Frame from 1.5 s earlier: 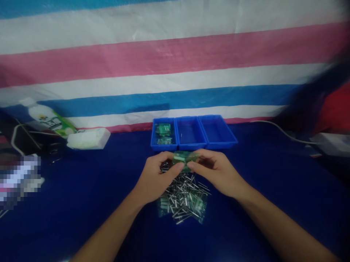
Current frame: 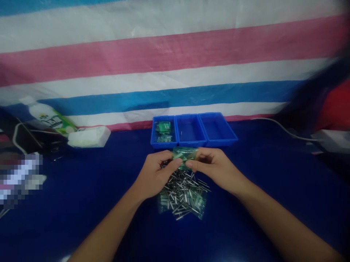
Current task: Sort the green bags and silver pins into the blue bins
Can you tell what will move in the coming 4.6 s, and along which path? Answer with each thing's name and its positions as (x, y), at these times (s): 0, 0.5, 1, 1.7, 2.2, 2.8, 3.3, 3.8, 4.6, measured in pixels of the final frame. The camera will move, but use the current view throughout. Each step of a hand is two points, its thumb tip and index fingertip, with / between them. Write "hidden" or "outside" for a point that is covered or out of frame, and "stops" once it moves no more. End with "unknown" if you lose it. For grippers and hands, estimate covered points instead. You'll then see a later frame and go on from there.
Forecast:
small green plastic bag: (184, 156) (166, 136) (162, 129) (164, 128) (162, 129) (145, 110) (160, 123) (166, 129) (163, 128)
left hand: (181, 159)/(177, 171) (163, 141)/(155, 134) (155, 131)/(158, 130) (159, 134)/(160, 136) (155, 131)/(158, 128) (149, 114)/(145, 105) (157, 117)/(157, 119) (164, 131)/(168, 130) (164, 135)/(169, 133)
right hand: (185, 162)/(194, 167) (193, 164)/(195, 168) (206, 192)/(210, 191) (182, 156)/(189, 162) (183, 156)/(187, 163) (183, 154)/(187, 161) (185, 153)/(188, 160) (185, 155)/(187, 161) (187, 150)/(188, 157)

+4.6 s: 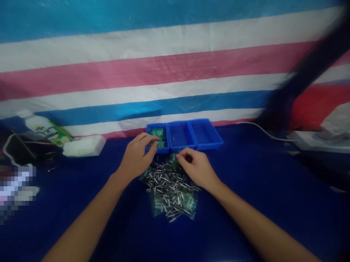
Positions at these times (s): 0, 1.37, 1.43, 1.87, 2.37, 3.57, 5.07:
small green plastic bag: (171, 159) (170, 161) (169, 166) (157, 148) hidden (159, 140) (153, 139)
small green plastic bag: hidden hidden hidden (172, 164) (172, 164) (175, 161) (175, 157)
left hand: (156, 142)/(161, 140) (168, 164)/(167, 159) (167, 164)/(166, 154) (152, 144)/(153, 137) unknown
right hand: (178, 155)/(179, 161) (172, 169)/(179, 172) (172, 171)/(180, 175) (176, 160)/(175, 160) (179, 156)/(178, 158) stops

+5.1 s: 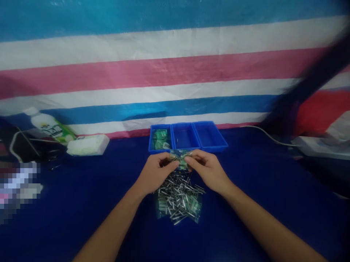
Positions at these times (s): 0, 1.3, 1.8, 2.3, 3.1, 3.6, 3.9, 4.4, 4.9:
small green plastic bag: (181, 159) (181, 159) (159, 127) (162, 135) (163, 137) stops
left hand: (179, 161)/(175, 168) (181, 160)/(180, 162) (157, 125)/(153, 118) (161, 137)/(162, 131) (160, 141)/(158, 138) (155, 151)/(156, 147) (156, 159)/(160, 157) (162, 162)/(165, 161) (162, 163)/(166, 161)
right hand: (185, 158)/(185, 162) (186, 159)/(186, 160) (191, 153)/(191, 144) (186, 158)/(183, 150) (174, 176)/(176, 175) (191, 176)/(192, 180) (187, 183)/(191, 186) (181, 172)/(178, 175) (185, 166)/(180, 168)

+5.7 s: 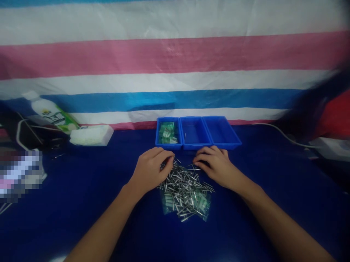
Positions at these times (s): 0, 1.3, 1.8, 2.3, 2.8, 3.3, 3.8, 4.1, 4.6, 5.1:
thin silver pin: hidden (190, 168) (189, 170) (188, 171) (188, 172) (209, 157) (215, 159) (214, 160) (218, 155) (213, 160)
left hand: (171, 158)/(175, 157) (182, 170)/(187, 171) (183, 173)/(189, 172) (184, 174)/(190, 174) (184, 174)/(189, 176) (177, 164)/(183, 168) stops
right hand: (196, 161)/(194, 164) (198, 167)/(191, 165) (194, 171)/(188, 167) (195, 170)/(189, 170) (196, 171)/(189, 171) (213, 156)/(208, 158) (219, 158)/(214, 161) (220, 160)/(214, 162) (222, 153)/(217, 155) (218, 160)/(213, 162)

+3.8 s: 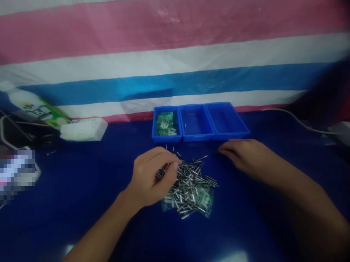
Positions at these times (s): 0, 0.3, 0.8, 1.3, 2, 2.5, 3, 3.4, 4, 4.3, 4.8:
thin silver pin: (218, 151) (218, 152) (221, 147) (216, 153) (212, 142) (185, 164) (185, 168) (186, 162) (225, 142) hidden hidden
left hand: (176, 161)/(183, 166) (176, 162)/(184, 166) (176, 161)/(183, 165) (176, 161)/(183, 165) (178, 162)/(184, 164) (182, 165)/(183, 170) (184, 170)/(183, 179) (178, 162)/(184, 164) (170, 156)/(177, 152) (168, 154)/(174, 149) (164, 156)/(173, 151)
right hand: (223, 149)/(217, 153) (225, 152)/(217, 155) (227, 145)/(220, 147) (222, 152)/(215, 154) (222, 144)/(216, 144) (191, 165)/(184, 164) (192, 171)/(185, 171) (198, 167)/(187, 165) (229, 125)/(233, 145) (209, 139)/(208, 142) (210, 161)/(204, 163)

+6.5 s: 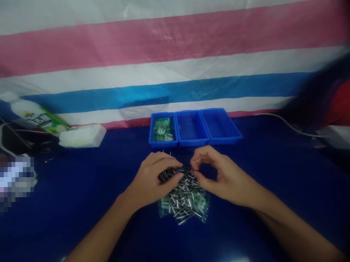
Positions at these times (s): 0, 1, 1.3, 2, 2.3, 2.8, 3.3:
thin silver pin: (187, 170) (186, 175) (186, 175) (208, 155) (207, 156) (201, 157) (215, 139)
left hand: (181, 174)/(183, 167) (185, 177)/(184, 177) (185, 178)/(184, 177) (171, 163)/(174, 161) stops
right hand: (198, 175)/(193, 163) (189, 179)/(184, 174) (188, 179)/(183, 176) (213, 157)/(206, 158) (212, 156)/(206, 158) (208, 155)/(203, 157) (213, 143)/(214, 142)

